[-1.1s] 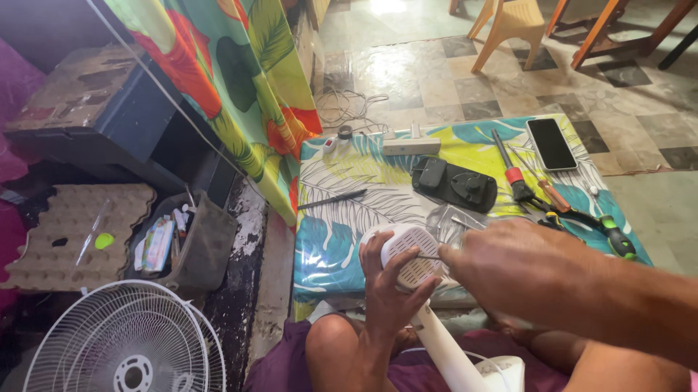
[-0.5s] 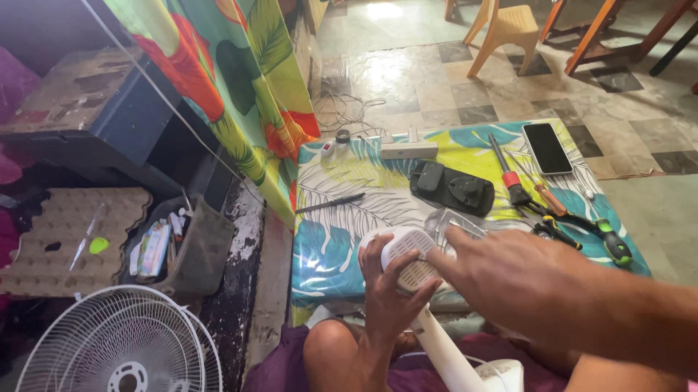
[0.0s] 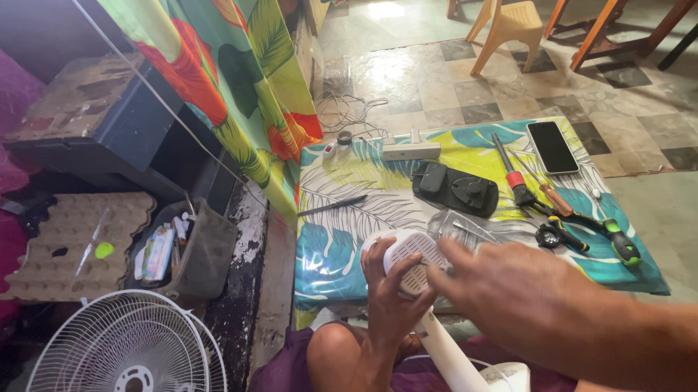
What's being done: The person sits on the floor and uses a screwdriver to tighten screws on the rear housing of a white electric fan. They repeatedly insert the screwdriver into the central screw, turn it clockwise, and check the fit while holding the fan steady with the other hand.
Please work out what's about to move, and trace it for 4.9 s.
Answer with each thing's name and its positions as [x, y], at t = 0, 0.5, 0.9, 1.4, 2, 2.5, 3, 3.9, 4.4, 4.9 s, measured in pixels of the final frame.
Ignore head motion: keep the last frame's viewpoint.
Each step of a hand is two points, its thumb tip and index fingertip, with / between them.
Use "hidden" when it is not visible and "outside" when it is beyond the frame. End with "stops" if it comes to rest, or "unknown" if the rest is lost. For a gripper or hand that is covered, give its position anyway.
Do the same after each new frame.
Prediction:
white electric fan body: [438, 338] [436, 342] [438, 347] [429, 352] [425, 308] [409, 245] [407, 271] [398, 288] [400, 278] [382, 260]
dark brown-handled screwdriver: hidden [432, 268] [481, 212] [540, 270] stops
left hand: [437, 288]/[418, 256] [439, 291]/[415, 259] [439, 297]/[362, 270] [410, 304]/[387, 293] [382, 257]/[371, 241] [345, 208]/[343, 188] [337, 230]/[341, 209] [350, 245]/[361, 228] [354, 233]/[370, 213] [339, 234]/[349, 219]
right hand: [471, 309]/[464, 277] [472, 298]/[479, 291] [490, 235]/[475, 200] [472, 268]/[467, 237] [641, 310]/[567, 276] [451, 361]/[450, 301] [504, 311]/[503, 313] [544, 320]/[530, 307] [545, 285]/[489, 255] [476, 252]/[476, 228]

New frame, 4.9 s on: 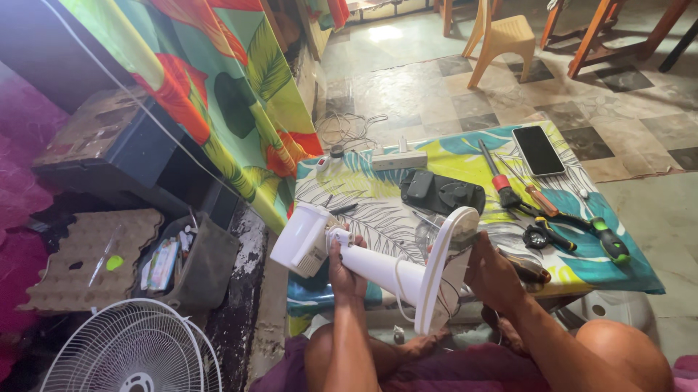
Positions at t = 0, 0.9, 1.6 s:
white electric fan body: [373, 265] [381, 267] [396, 277]
left hand: [333, 241]/[343, 228] [345, 262]/[335, 255] [462, 299]/[443, 281]
right hand: [462, 254]/[461, 231] [477, 249]/[447, 235] [485, 278]/[458, 264]

